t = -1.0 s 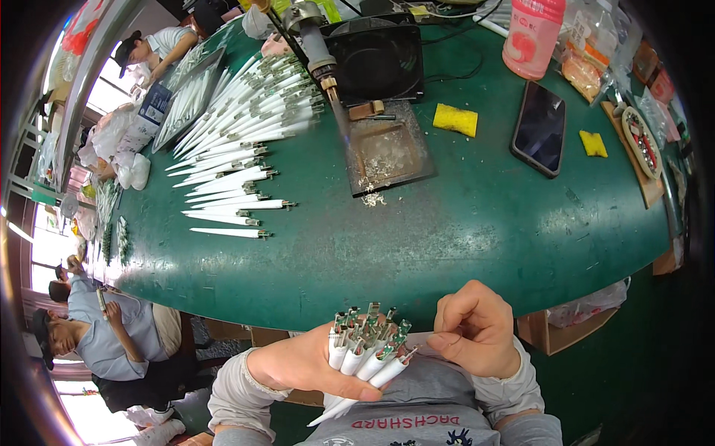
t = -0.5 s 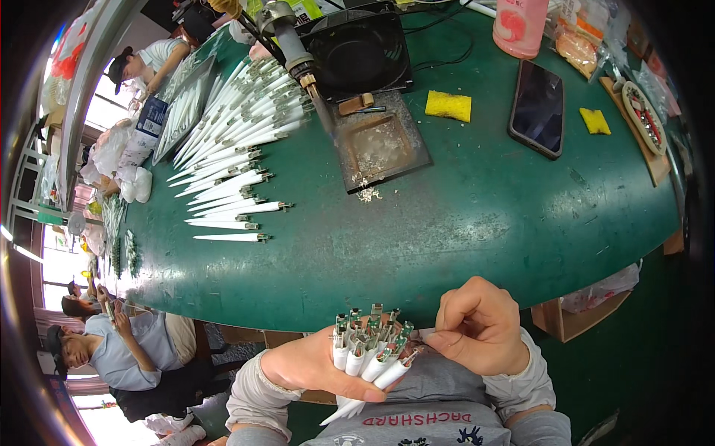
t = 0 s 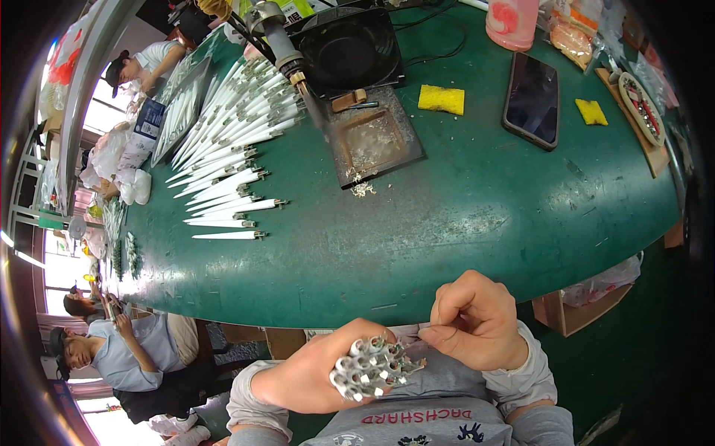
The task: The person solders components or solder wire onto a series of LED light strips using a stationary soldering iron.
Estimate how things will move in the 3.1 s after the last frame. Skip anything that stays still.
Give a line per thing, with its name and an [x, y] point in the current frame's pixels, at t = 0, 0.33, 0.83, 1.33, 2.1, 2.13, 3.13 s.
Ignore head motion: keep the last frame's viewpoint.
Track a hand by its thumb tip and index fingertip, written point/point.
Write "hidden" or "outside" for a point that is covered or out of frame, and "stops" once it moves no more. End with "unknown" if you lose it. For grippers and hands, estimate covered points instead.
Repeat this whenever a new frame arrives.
bundle of white LED light sticks: [371, 366] [358, 385] [346, 383] [271, 341] hidden hidden hidden
thin solder wire: [413, 333] [416, 334] [440, 342] [419, 328] [400, 229] [399, 228] [378, 225]
left hand: [386, 398]/[393, 344] [381, 381]/[375, 352] [355, 378]/[360, 356] [279, 344]/[268, 330] [358, 345]/[353, 336] stops
right hand: [418, 334]/[442, 318] [416, 335]/[440, 317] [430, 314]/[454, 301] [470, 319]/[460, 292] [372, 140]/[378, 145] [370, 137]/[375, 141] [354, 147]/[363, 151]

